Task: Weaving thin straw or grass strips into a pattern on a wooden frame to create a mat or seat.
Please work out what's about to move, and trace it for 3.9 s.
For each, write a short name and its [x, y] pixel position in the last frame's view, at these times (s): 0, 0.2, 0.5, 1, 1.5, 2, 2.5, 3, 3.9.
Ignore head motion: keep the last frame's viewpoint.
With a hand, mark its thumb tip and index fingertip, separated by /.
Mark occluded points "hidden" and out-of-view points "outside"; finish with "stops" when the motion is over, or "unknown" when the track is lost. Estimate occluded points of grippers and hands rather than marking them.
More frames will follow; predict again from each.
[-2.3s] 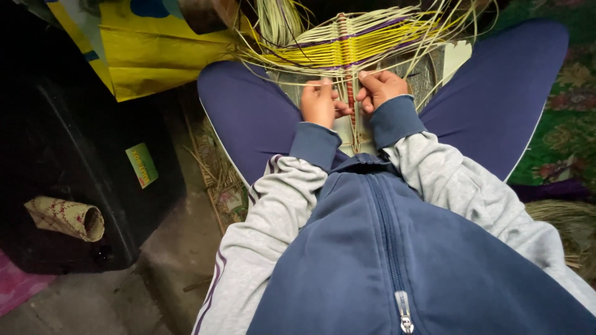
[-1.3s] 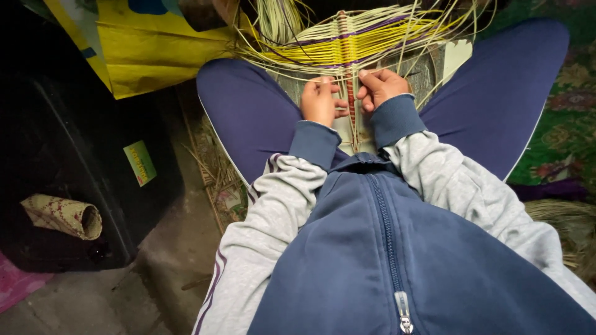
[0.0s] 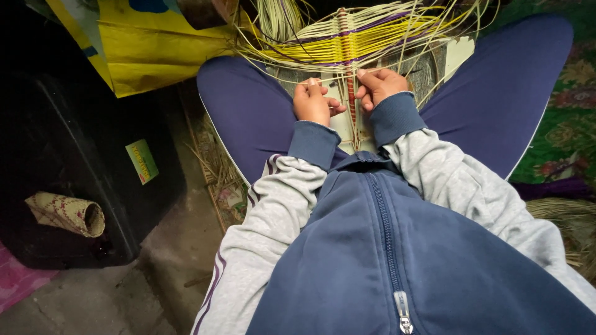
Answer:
left hand: [308, 82]/[317, 81] [309, 79]/[319, 80] [337, 80]/[336, 83] [341, 73]/[340, 80] [306, 61]/[318, 70] [297, 59]/[306, 63] [302, 56]/[307, 72] [241, 64]/[251, 78] [274, 31]/[268, 26]
right hand: [363, 72]/[363, 76] [364, 72]/[364, 75] [354, 80]/[355, 82] [354, 69]/[356, 72] [361, 52]/[356, 79] outside/[583, 1] [440, 49]/[451, 44] [377, 63]/[383, 71] [370, 74]/[364, 78]

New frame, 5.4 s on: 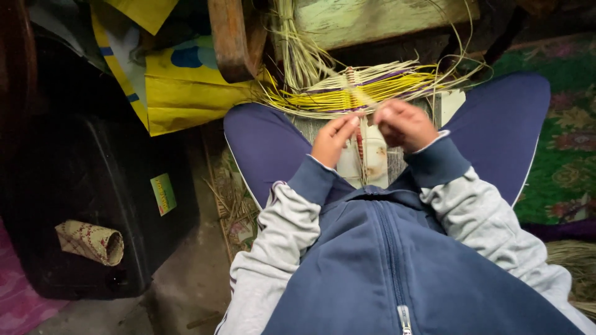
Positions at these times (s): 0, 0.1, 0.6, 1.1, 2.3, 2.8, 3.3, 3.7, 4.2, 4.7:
pale straw strip: [359, 100] [348, 107] [363, 101] [356, 114] [354, 109] [362, 103] [374, 97] [368, 110] [364, 119] [392, 99]
left hand: [359, 122]/[360, 116] [358, 120]/[356, 117] [305, 103]/[307, 97] [345, 110]/[343, 105] [323, 101]/[321, 98] [346, 108]/[345, 107] [349, 108]/[349, 112] [362, 113]/[362, 110] [355, 112]/[354, 113] [314, 111]/[320, 108]
right hand: [388, 111]/[377, 116] [368, 128]/[362, 136] [423, 82]/[426, 83] [365, 113]/[353, 111] [377, 107]/[376, 104] [371, 101]/[368, 103] [367, 109]/[369, 105] [364, 112]/[369, 111] [364, 113]/[371, 117] [441, 84]/[444, 89]

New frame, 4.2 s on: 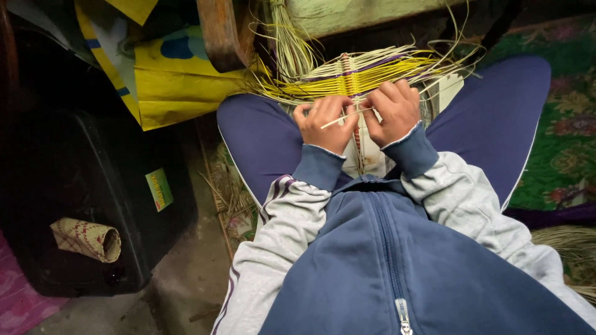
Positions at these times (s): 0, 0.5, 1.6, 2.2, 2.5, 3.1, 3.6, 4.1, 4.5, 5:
pale straw strip: [361, 111] [390, 89] [389, 92] [366, 100] [364, 105] [363, 99] [360, 100] [356, 96] [358, 98] [359, 101]
left hand: [352, 104]/[351, 104] [310, 104]/[315, 100] [330, 95]/[330, 94] [362, 101]/[359, 96] [342, 95]/[340, 93] [322, 96]/[322, 93] [320, 95]/[323, 91] [342, 102]/[340, 94] [353, 99]/[347, 93] [315, 89]/[311, 90]
right hand: [361, 104]/[368, 108] [440, 71]/[444, 77] [397, 85]/[403, 85] [364, 99]/[368, 96] [363, 101]/[368, 98] [405, 76]/[392, 73] [410, 73]/[401, 84] [366, 99]/[359, 92] [363, 104]/[363, 104] [432, 50]/[431, 48]

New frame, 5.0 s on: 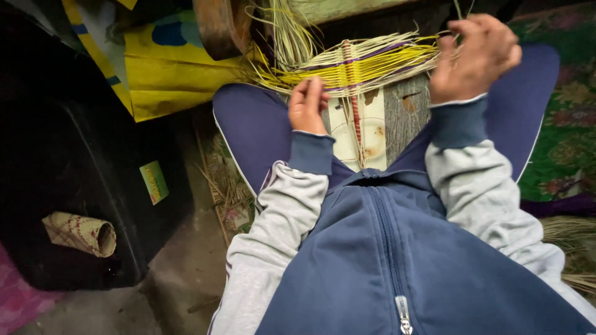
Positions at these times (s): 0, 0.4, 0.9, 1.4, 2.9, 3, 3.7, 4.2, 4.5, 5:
pale straw strip: [361, 91] [353, 85] [352, 90] [342, 93] [349, 93] [348, 88] [345, 92] [349, 93] [351, 88] [341, 94]
left hand: [315, 79]/[312, 79] [346, 87]/[342, 81] [346, 86]/[343, 85] [287, 81]/[285, 82] [319, 86]/[315, 82] [344, 91]/[340, 88] [302, 83]/[300, 82] [329, 86]/[323, 83] [347, 92]/[344, 90] [285, 86]/[284, 84]
right hand: [440, 38]/[438, 35] [351, 88]/[352, 85] [354, 89]/[358, 90] [366, 84]/[372, 86] [384, 80]/[387, 50] [353, 91]/[355, 82] [375, 81]/[376, 79] [370, 81]/[366, 65] [351, 91]/[356, 90] [371, 88]/[373, 89]

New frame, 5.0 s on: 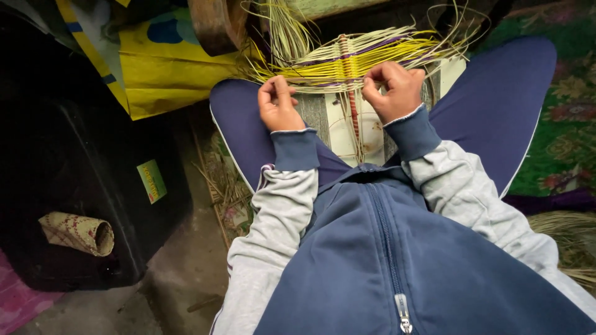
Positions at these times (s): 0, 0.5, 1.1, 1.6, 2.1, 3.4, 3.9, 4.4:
pale straw strip: [337, 89] [349, 83] [353, 83] [344, 86] [339, 86] [356, 84] [355, 85] [342, 85]
left hand: [280, 81]/[279, 80] [328, 85]/[322, 75] [347, 90]/[344, 86] [328, 84]/[327, 87] [327, 85]/[324, 82] [350, 86]/[347, 84] [343, 86]/[342, 85] [279, 81]/[281, 84]
right hand: [368, 83]/[370, 83] [366, 79]/[367, 81] [359, 87]/[359, 84] [360, 84]/[364, 85] [348, 86]/[350, 71] [362, 84]/[362, 84] [361, 86]/[365, 87] [377, 84]/[377, 86]

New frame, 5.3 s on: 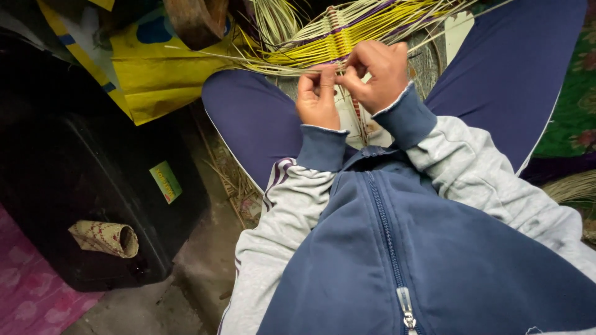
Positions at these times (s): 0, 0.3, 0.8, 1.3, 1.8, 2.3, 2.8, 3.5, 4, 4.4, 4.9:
pale straw strip: [339, 71] [336, 67] [336, 67] [332, 65] [334, 65] [335, 66] [335, 66] [307, 75] [336, 63] [332, 67] [328, 66]
left hand: [330, 72]/[330, 70] [280, 73]/[281, 71] [333, 72]/[331, 74] [283, 67]/[284, 70] [329, 71]/[328, 76] [334, 74]/[330, 70] [330, 71]/[327, 75] [249, 90]/[246, 90] [333, 75]/[331, 64] [315, 70]/[313, 70] [297, 67]/[294, 70]
right hand: [345, 69]/[352, 72] [398, 37]/[398, 37] [339, 69]/[341, 66] [377, 49]/[373, 47] [340, 66]/[339, 66] [341, 70]/[345, 71] [340, 71]/[342, 71] [355, 59]/[354, 62] [342, 68]/[342, 66] [352, 66]/[352, 65] [379, 43]/[383, 8]

